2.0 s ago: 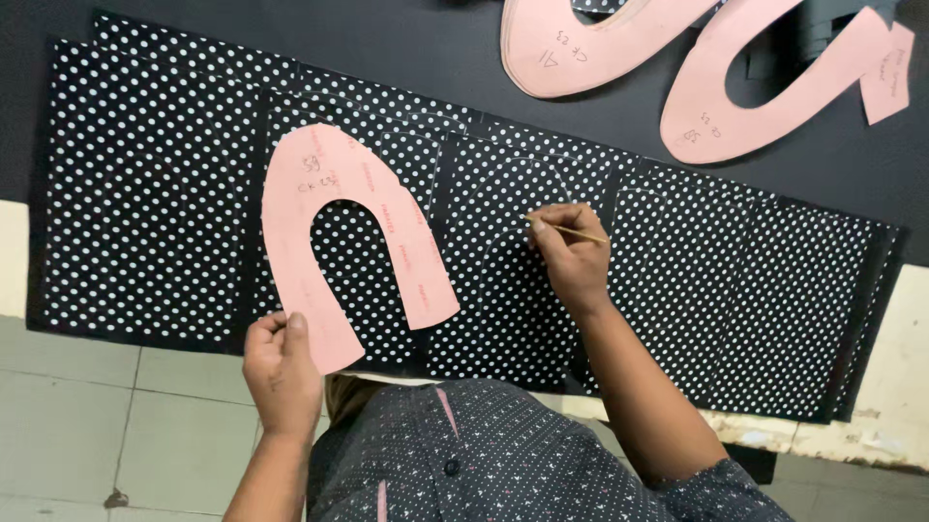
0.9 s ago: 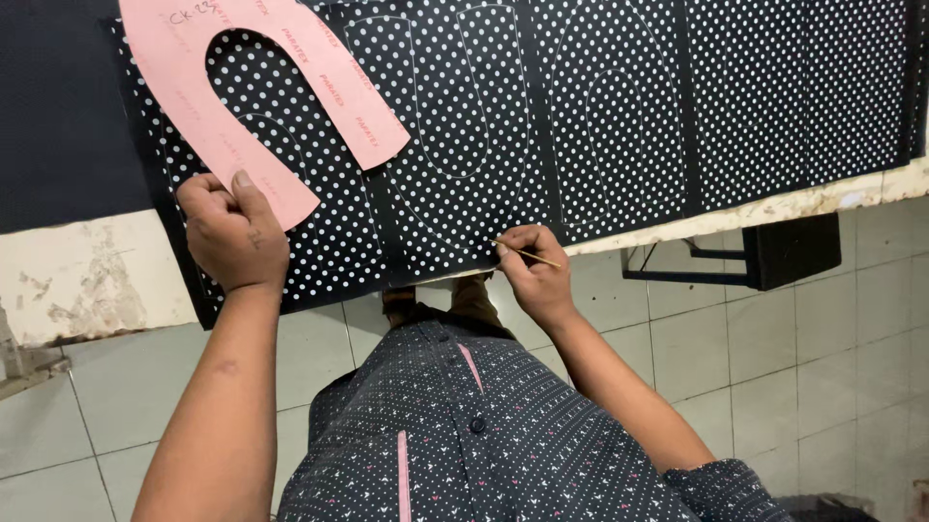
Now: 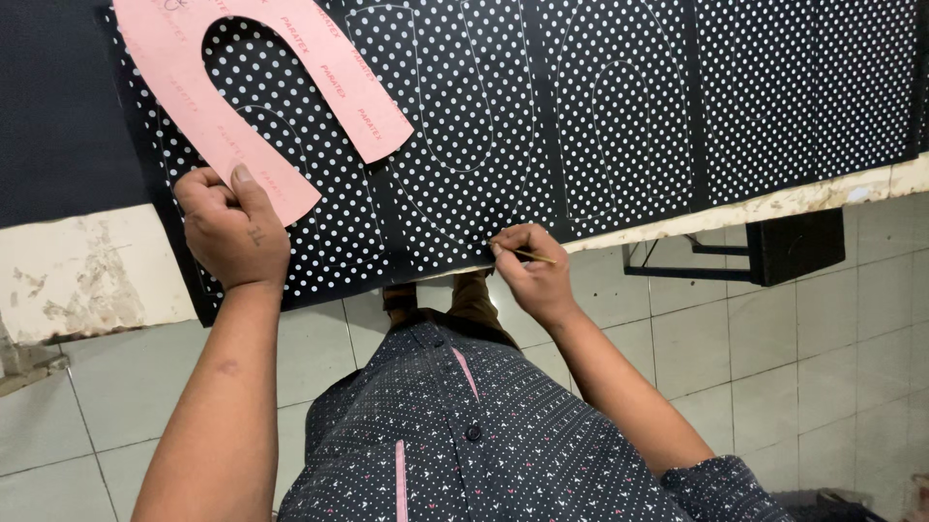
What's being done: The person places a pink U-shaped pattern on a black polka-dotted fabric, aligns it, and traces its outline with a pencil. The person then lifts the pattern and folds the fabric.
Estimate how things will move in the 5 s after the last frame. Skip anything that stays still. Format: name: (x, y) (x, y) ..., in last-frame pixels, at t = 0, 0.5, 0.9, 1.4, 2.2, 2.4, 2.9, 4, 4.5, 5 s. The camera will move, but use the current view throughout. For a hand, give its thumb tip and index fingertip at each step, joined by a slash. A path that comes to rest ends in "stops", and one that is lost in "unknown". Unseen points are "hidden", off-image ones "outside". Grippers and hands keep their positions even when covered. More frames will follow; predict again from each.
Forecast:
pink U-shaped pattern marked 39: (225, 9) outside outside outside outside outside outside hidden hidden outside
thin yellow pencil: (525, 254) (514, 212) (361, 69) outside outside (325, 1) hidden hidden hidden hidden
black polka-dot fabric sheet: (523, 123) (523, 123) (523, 123) (523, 123) (523, 123) (523, 123) (523, 123) (542, 123) (555, 122) (611, 101)
left hand: (236, 164)/(216, 169) (46, 187)/(38, 200) (44, 181)/(22, 200) (76, 187)/(54, 205) (95, 191)/(69, 207) (91, 189)/(67, 206) (99, 200)/(49, 197) unknown
right hand: (499, 248)/(506, 247) (484, 210)/(491, 208) (326, 68)/(332, 66) outside outside outside/(296, 6) (585, 155)/(573, 146) (900, 83)/outside (918, 67)/outside (922, 62)/outside

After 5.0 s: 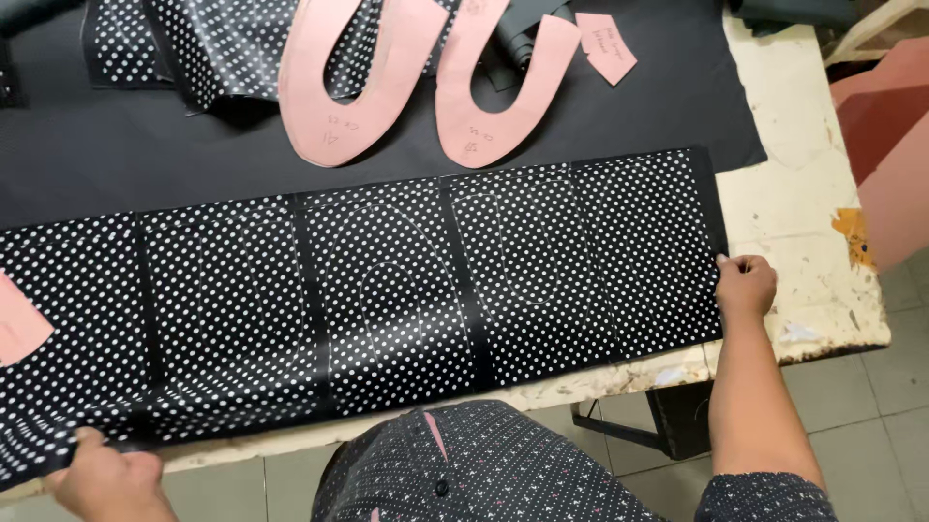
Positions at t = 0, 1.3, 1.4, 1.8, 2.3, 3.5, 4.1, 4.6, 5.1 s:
black polka-dot fabric sheet: (247, 51) (247, 51) (247, 51) (247, 51) (247, 51) outside (277, 109) (282, 117) (318, 64)
stack of pink U-shaped patterns: (341, 116) (341, 116) (341, 116) (341, 116) (341, 116) (361, 100) (581, 35) (647, 44) (647, 44)
left hand: (72, 416)/(49, 409) (63, 413)/(72, 430) (79, 417)/(83, 431) (55, 445)/(8, 478) (198, 266)/(171, 249) (230, 49)/(236, 47) (181, 236)/(185, 226) (158, 258)/(158, 249) (94, 257)/(82, 244)
right hand: (719, 245)/(733, 257) (715, 240)/(728, 257) (731, 232)/(745, 248) (716, 255)/(751, 257) (574, 165)/(589, 158) (414, 98)/(414, 111) (597, 101)/(593, 114) (493, 99)/(512, 30) outside

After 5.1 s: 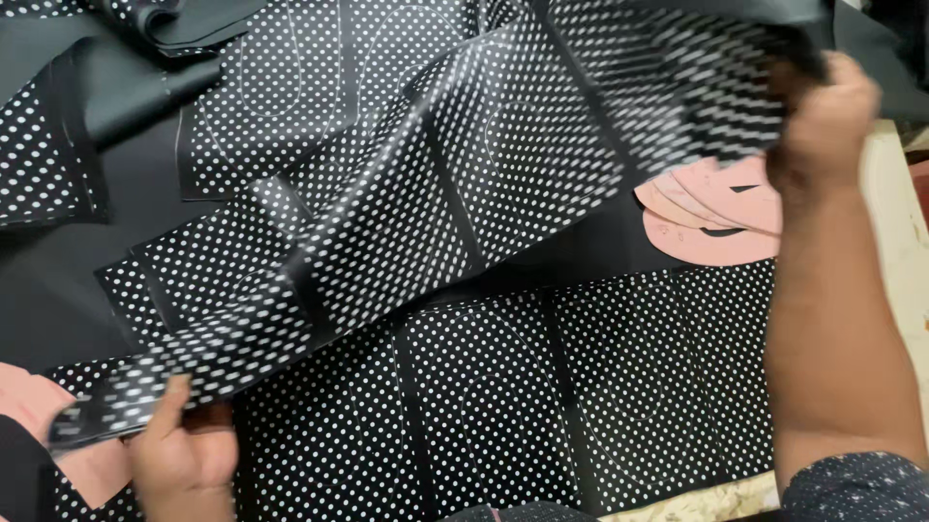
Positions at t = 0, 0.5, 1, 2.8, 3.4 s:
black polka-dot fabric sheet: (443, 203) (460, 259) (480, 262) (499, 389) (485, 394)
left hand: (183, 383)/(170, 369) (184, 401)/(181, 387) (94, 366)/(106, 355) outside outside
right hand: (768, 76)/(771, 57) (760, 222)/(768, 228) (901, 272)/(918, 262) (897, 359)/(918, 341) (772, 431)/(786, 440)

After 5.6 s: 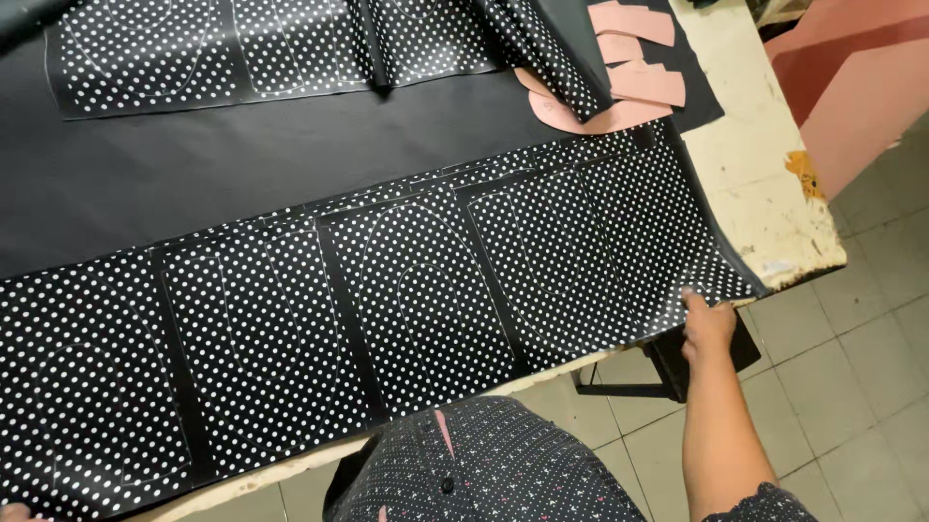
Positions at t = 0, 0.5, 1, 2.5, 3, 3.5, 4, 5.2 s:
black polka-dot fabric sheet: (406, 312) (409, 292) (406, 297) (406, 297) (406, 297) hidden hidden hidden
black polka-dot fabric sheet: (319, 43) (319, 43) (319, 43) (345, 115) (380, 177) (398, 308) (404, 314) (417, 341)
black polka-dot fabric sheet: hidden hidden hidden (552, 48) (552, 48) (552, 48) (552, 48) outside
right hand: (686, 280)/(697, 278) (672, 263)/(685, 270) (658, 165)/(662, 168) (689, 100)/(696, 109) (731, 142)/(743, 130) (703, 270)/(719, 254) (688, 267)/(697, 255) (691, 7)/outside

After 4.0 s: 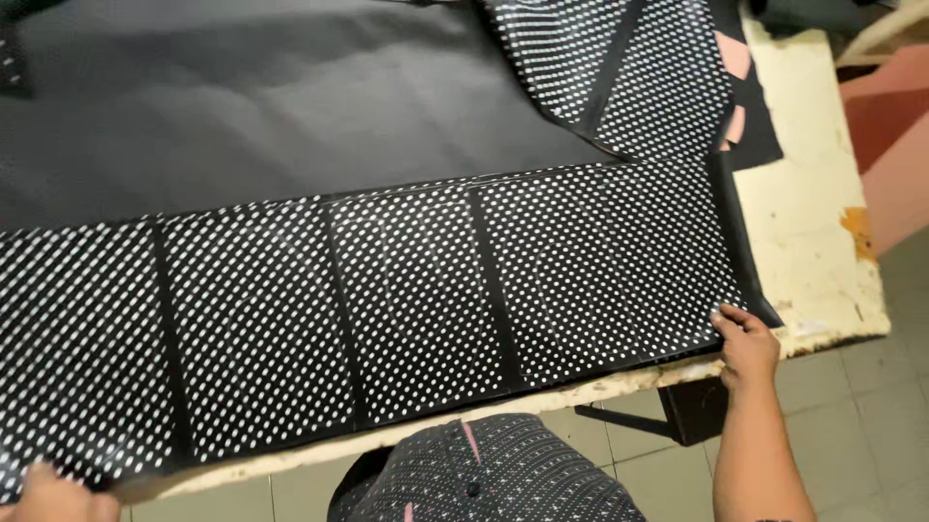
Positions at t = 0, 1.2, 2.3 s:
black polka-dot fabric sheet: (414, 307) (423, 335) (423, 335)
black polka-dot fabric sheet: (610, 65) outside (489, 194)
left hand: (34, 448)/(6, 461) (406, 220)/(399, 202) (98, 257)/(2, 169)
right hand: (711, 307)/(722, 296) (765, 43)/(757, 15) (876, 285)/(867, 262)

